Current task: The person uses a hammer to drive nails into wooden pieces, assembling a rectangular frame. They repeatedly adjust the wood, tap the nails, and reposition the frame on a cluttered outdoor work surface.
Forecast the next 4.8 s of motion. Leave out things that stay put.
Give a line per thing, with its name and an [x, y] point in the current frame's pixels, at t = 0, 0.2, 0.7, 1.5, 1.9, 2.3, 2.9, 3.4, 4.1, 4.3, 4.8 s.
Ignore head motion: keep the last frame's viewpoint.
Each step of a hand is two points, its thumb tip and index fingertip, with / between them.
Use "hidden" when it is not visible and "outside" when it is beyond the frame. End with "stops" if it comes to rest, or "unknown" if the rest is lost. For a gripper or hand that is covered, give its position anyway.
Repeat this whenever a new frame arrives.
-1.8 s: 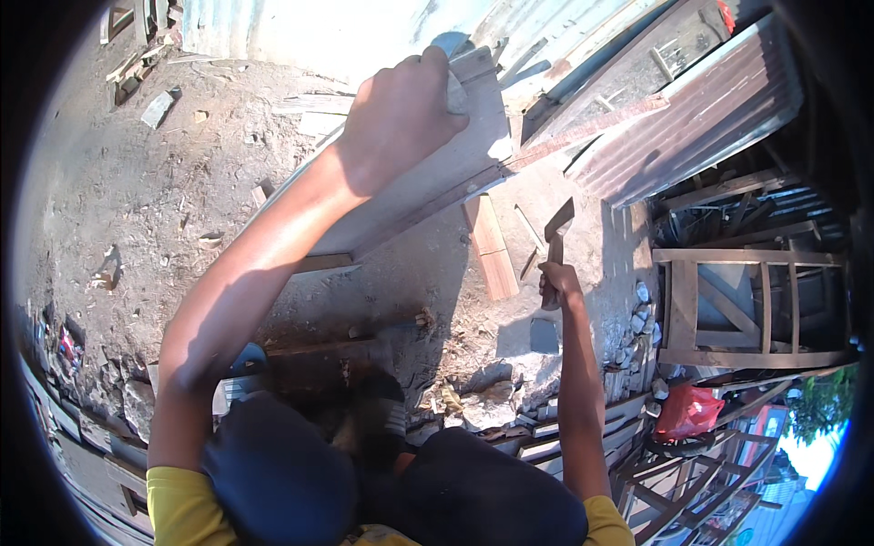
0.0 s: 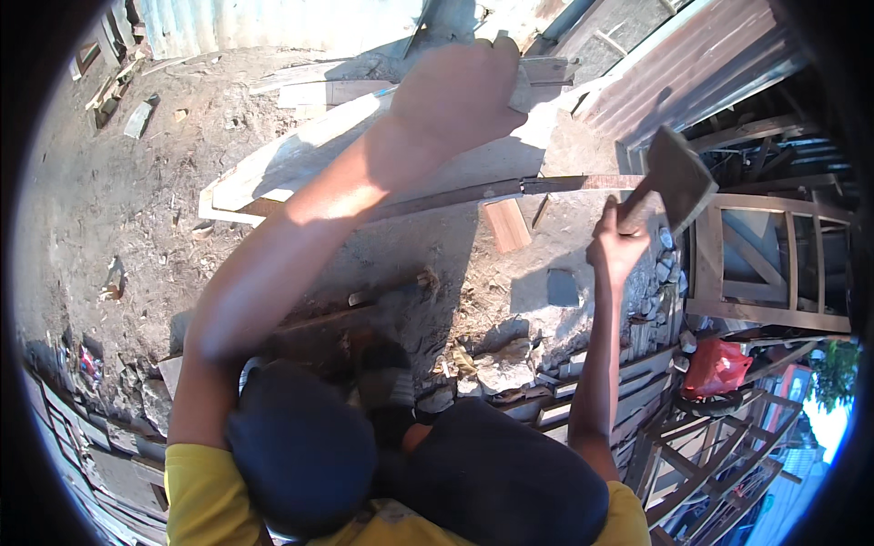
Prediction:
plywood panel with wooden frame: [410, 171] [368, 159] [459, 198] [429, 171] [412, 147] [324, 121] [245, 131] [223, 154] [235, 139] stops
hatchet hammer with wooden handle: [658, 188] [569, 215] [734, 269] [672, 272] [589, 246] [474, 284] [438, 308] stops
short wooden batten: [584, 183] [601, 204] [580, 284] [571, 259] [620, 230] [480, 210] [480, 210] [490, 221] [504, 237] [518, 254] [529, 295]
left hand: [513, 109]/[497, 70] [533, 138]/[525, 101] [545, 167]/[540, 133] [517, 129]/[499, 90] [459, 76]/[444, 38] [262, 33]/[245, 20] [125, 128]/[127, 122] [102, 139]/[111, 128] [112, 144]/[114, 135] stops
right hand: [624, 195]/[620, 200] [550, 228]/[556, 234] [682, 279]/[675, 275] [624, 301]/[620, 302] [570, 274]/[570, 281] [458, 317]/[461, 322] [447, 277]/[462, 289] [421, 210]/[433, 218] [499, 250]/[493, 250] [518, 268]/[504, 263] [511, 305]/[505, 305]

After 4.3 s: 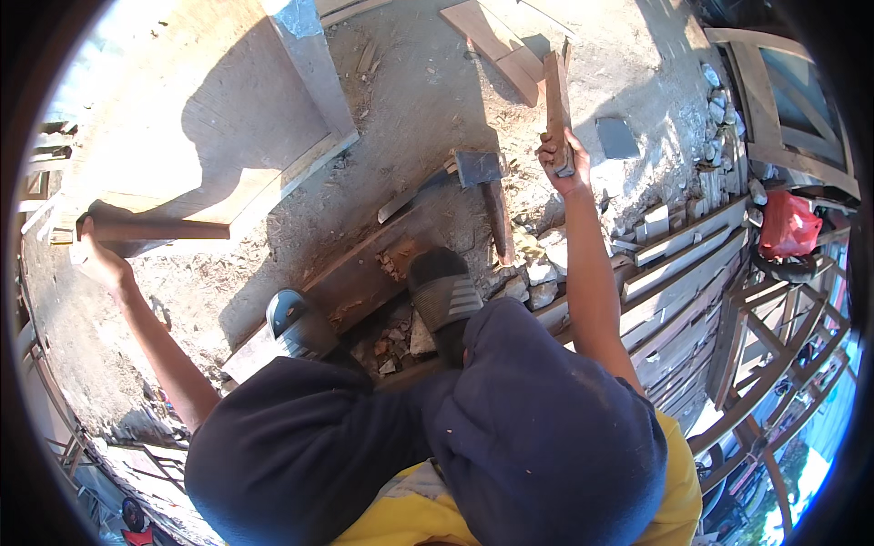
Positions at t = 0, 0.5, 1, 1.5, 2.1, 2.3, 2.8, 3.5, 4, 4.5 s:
plywood panel with wooden frame: [205, 123] [199, 124] [199, 139] [205, 131] [202, 137] [200, 137] [192, 148] [180, 149] [185, 149] [189, 106]
short wooden batten: [559, 113] [590, 161] [562, 156] [549, 172] stops
left hand: [85, 224]/[86, 215] [86, 227]/[85, 219] [91, 223]/[89, 218] [94, 227]/[82, 225] [85, 230]/[83, 229] [76, 257]/[81, 240] [84, 221]/[76, 238] [98, 230]/[90, 251] [97, 230]/[85, 252] [96, 94]/[72, 115]
right hand: [565, 130]/[546, 127] [568, 174]/[562, 175] [513, 190]/[532, 180] [488, 218]/[505, 202] [489, 199]/[487, 205] [485, 203]/[484, 209] [474, 217]/[481, 215] [488, 221]/[507, 205] [484, 219]/[506, 200] [485, 224]/[507, 211]

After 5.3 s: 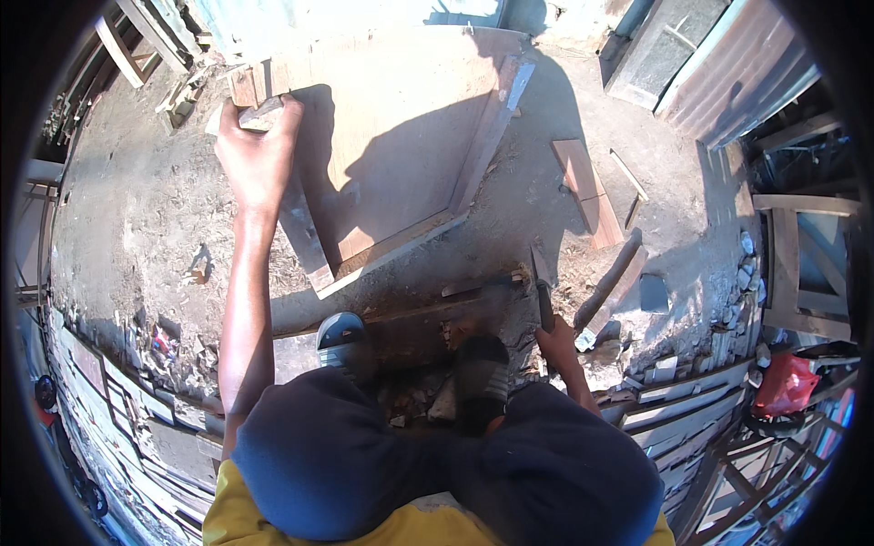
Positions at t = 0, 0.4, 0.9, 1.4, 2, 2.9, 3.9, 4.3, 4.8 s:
plywood panel with wooden frame: [389, 143] [419, 128] [412, 128] [403, 135] [390, 139] [402, 117] [433, 132] [451, 140] [458, 139]
hatchet hammer with wooden handle: [544, 289] [452, 255] [479, 252] [508, 152] [503, 138] [503, 257] [492, 242] [501, 253] [545, 213]
left hand: [284, 101]/[257, 99] [328, 85]/[297, 73] [322, 91]/[289, 88] [318, 136]/[293, 123] [319, 149]/[298, 138] [223, 106]/[282, 94] [456, 57]/[402, 55] [479, 68]/[427, 59] [488, 67]/[443, 61]
right hand: [535, 328]/[543, 323] [526, 244]/[533, 210] [533, 267]/[537, 251] [535, 207]/[547, 199] [546, 196]/[554, 189] [545, 294]/[553, 279] [540, 226]/[539, 208] [549, 246]/[547, 230] [586, 236]/[590, 219]

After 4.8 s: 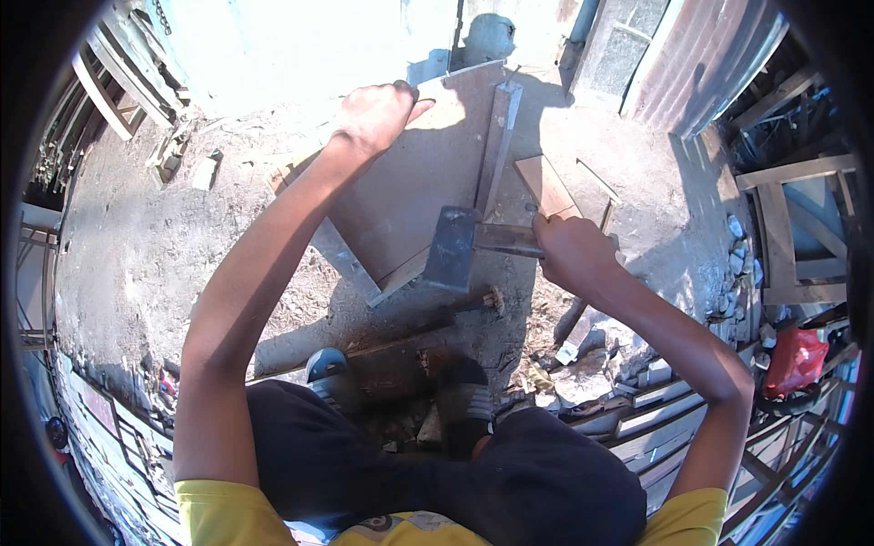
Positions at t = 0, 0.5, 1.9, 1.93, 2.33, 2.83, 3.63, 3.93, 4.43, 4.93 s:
plywood panel with wooden frame: [417, 177] [426, 181] [425, 194] [422, 194] [415, 181] [401, 180] [396, 198] [359, 232] [370, 228] [382, 223]
hatchet hammer with wooden handle: [478, 242] [526, 222] [514, 307] stops
left hand: [434, 106]/[395, 106] [440, 105]/[399, 104] [526, 102]/[483, 106] [524, 102]/[481, 106] [526, 94]/[479, 89] [495, 97]/[458, 83] [157, 198]/[196, 196] [166, 278]/[198, 271] [334, 260]/[314, 220] [323, 254]/[308, 219]
right hand: [550, 253]/[553, 237] [565, 257]/[572, 248] [477, 135]/[501, 120] [475, 135]/[500, 119] [483, 124]/[499, 119] [470, 130]/[503, 119] [524, 212]/[530, 173] [475, 222]/[465, 184] [480, 209]/[473, 174] [480, 304]/[470, 293]

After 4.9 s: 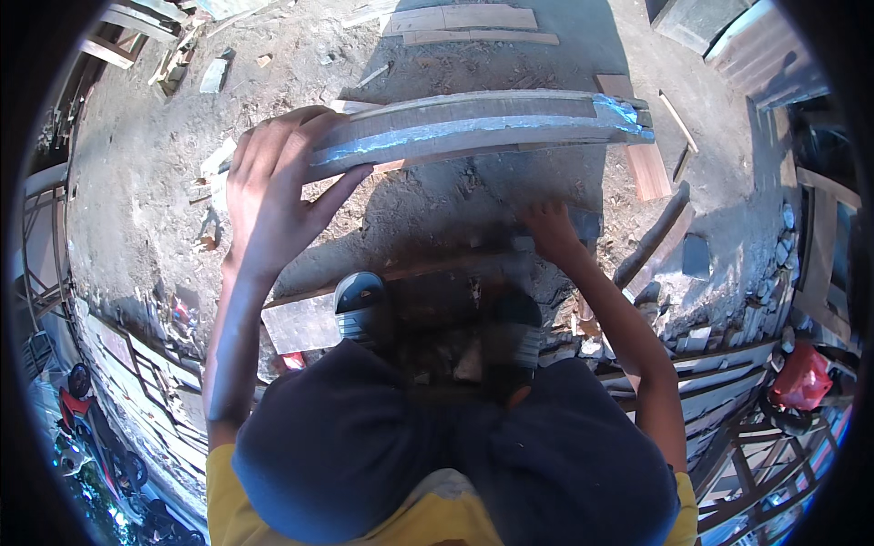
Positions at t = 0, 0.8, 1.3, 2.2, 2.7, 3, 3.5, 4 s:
plywood panel with wooden frame: [457, 130] [376, 199] [364, 192] [369, 184] [361, 181] [365, 177] [372, 175] [375, 176]
chisel with frayed handle: [526, 225] [574, 257] [623, 293] [476, 62] [548, 134] [525, 86] [498, 67] [496, 60]
left hand: [362, 170]/[341, 119] [377, 305]/[359, 327] [367, 276]/[348, 297] [369, 252]/[373, 244] [375, 240]/[374, 235] [372, 238]/[369, 231] stops
right hand: [537, 229]/[526, 215] [576, 290]/[569, 286] [636, 305]/[651, 276] outside [640, 13]/[644, 16] outside [586, 3]/outside [589, 0]/outside

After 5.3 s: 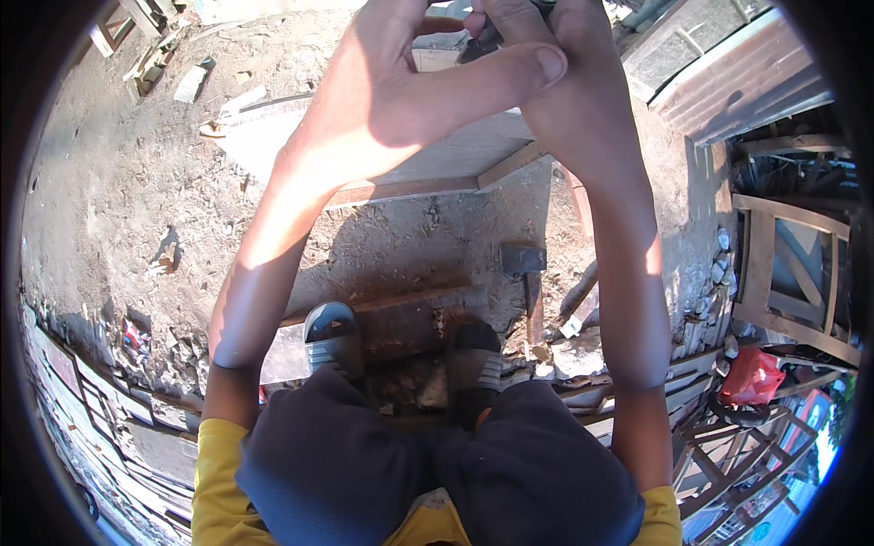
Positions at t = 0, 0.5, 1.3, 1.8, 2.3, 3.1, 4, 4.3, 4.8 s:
plywood panel with wooden frame: [437, 164] [437, 164] [423, 157] [430, 160] [429, 167] [446, 189] [442, 202] stops
hatchet hammer with wooden handle: [530, 280] [530, 280] [530, 280] [530, 280] [530, 280] hidden [526, 274] [526, 269] [681, 259]
chisel with frayed handle: [498, 30] [561, 31] [433, 38] [498, 51] [508, 59] [534, 56] [542, 65] [566, 68] [575, 76]
left hand: outside [601, 35]/[615, 22] outside [552, 40]/[532, 53] [550, 51]/[536, 63] [597, 79]/[586, 90] [590, 93]/[597, 68] [615, 99]/[609, 75] [612, 112]/[598, 93]
right hand: outside [516, 93]/[518, 45] [524, 168]/[518, 126] [522, 179]/[514, 137] [518, 184]/[512, 142] [525, 199]/[521, 160] [517, 312]/[540, 292] [517, 303]/[536, 298] [646, 304]/[640, 272]

